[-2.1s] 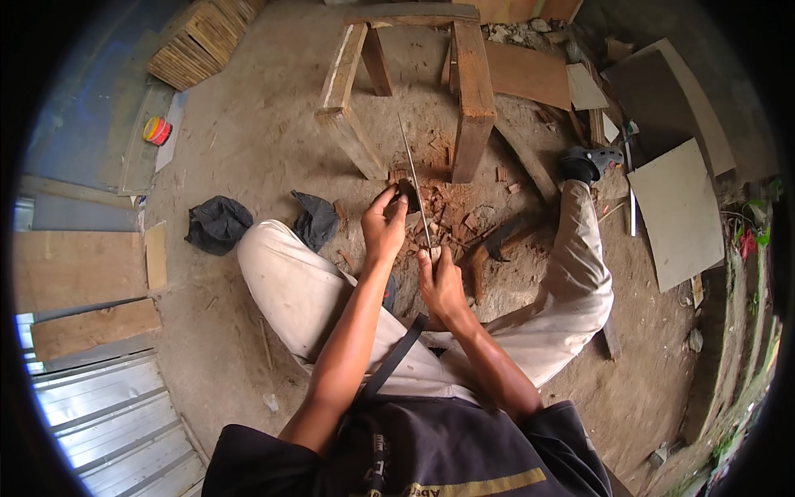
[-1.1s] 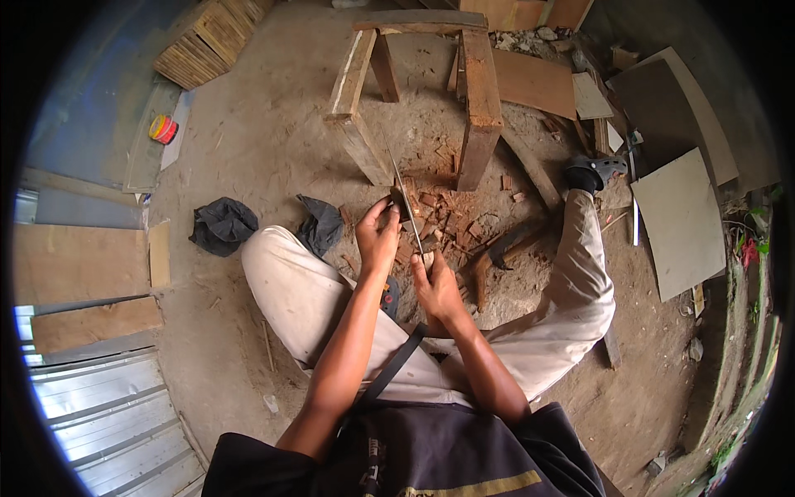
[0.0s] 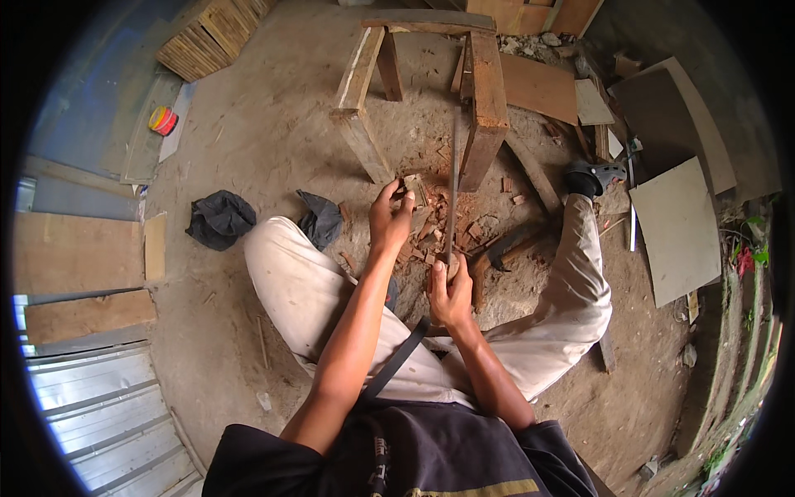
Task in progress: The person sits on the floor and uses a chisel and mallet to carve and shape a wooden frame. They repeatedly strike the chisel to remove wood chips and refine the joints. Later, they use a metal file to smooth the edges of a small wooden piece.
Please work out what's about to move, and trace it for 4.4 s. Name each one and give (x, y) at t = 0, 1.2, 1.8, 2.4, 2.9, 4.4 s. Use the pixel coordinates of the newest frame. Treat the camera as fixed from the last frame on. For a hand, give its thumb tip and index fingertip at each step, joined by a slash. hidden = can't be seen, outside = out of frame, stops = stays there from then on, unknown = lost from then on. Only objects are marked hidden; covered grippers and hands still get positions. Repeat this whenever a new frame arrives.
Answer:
machete with wooden handle: (452, 217) (432, 223) (427, 224) (450, 217) (426, 231) (451, 221)
small wooden piece: (414, 191) (413, 199) (411, 202) (421, 203) (410, 206) (428, 204)
left hand: (409, 193)/(398, 181) (408, 200)/(400, 190) (407, 203)/(397, 192) (420, 207)/(409, 195) (409, 207)/(403, 199) (437, 198)/(428, 194)
right hand: (434, 258)/(440, 260) (430, 256)/(438, 269) (426, 253)/(429, 273) (445, 263)/(449, 271) (425, 260)/(432, 278) (448, 251)/(445, 274)

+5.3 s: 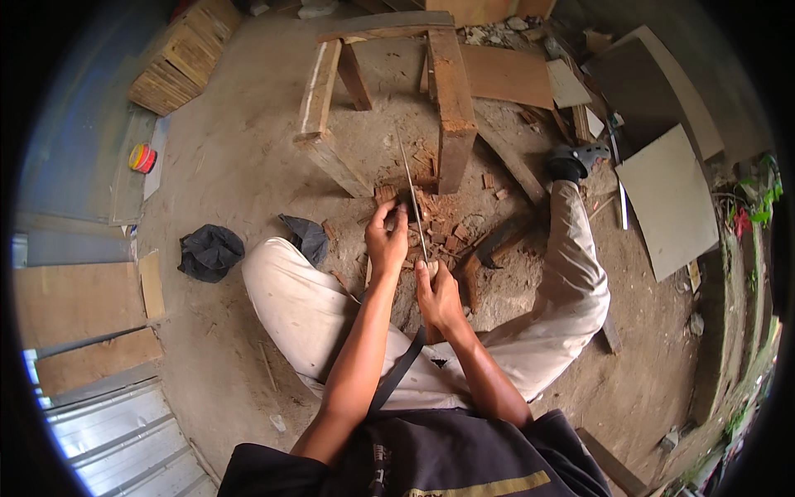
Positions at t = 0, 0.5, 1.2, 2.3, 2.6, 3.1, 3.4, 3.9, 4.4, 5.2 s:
machete with wooden handle: (420, 230) (433, 216) (423, 231) (441, 240) (441, 221) (428, 236) (425, 230) (416, 235) (435, 198) (470, 177)
small wooden piece: (404, 211) (409, 198) (397, 203) (421, 209) (412, 199) (403, 202) (390, 203) (394, 209) (398, 201) (401, 200)
right hand: (420, 259)/(429, 274) (430, 258)/(440, 272) (428, 257)/(424, 281) (439, 268)/(434, 290) (437, 266)/(444, 281) (432, 262)/(437, 267) (424, 263)/(424, 281) (420, 262)/(426, 280) (428, 257)/(424, 265) (445, 258)/(445, 254)

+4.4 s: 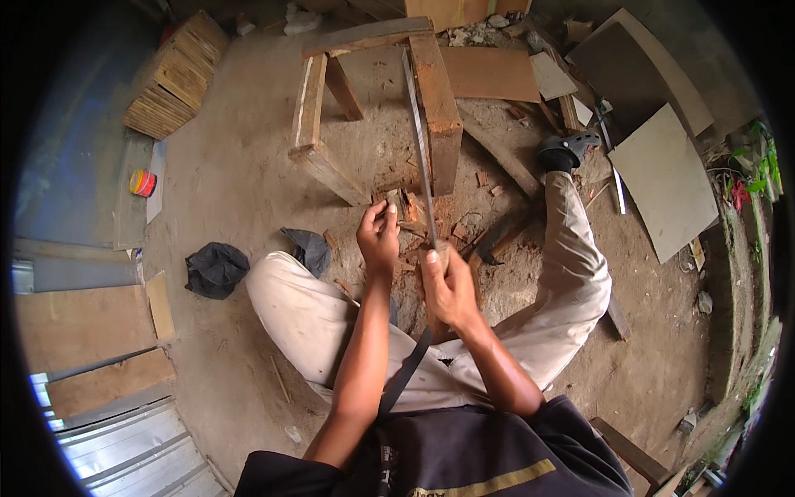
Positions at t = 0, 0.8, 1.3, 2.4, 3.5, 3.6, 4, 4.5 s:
machete with wooden handle: (427, 199) (458, 174) (426, 228) (432, 251) (412, 247) (404, 240) (412, 259) (398, 245)
small wooden piece: (394, 205) (396, 204) (377, 211) (345, 224) (378, 229) stops
left hand: (390, 206)/(388, 204) (393, 205)/(390, 203) (375, 211)/(371, 207) (337, 223)/(334, 221) (379, 226)/(375, 225) (377, 225)/(374, 223) stops
right hand: (425, 256)/(423, 264) (441, 254)/(441, 252) (428, 256)/(426, 277) (427, 273)/(431, 292) (421, 279)/(430, 296) (417, 281)/(425, 299) stops

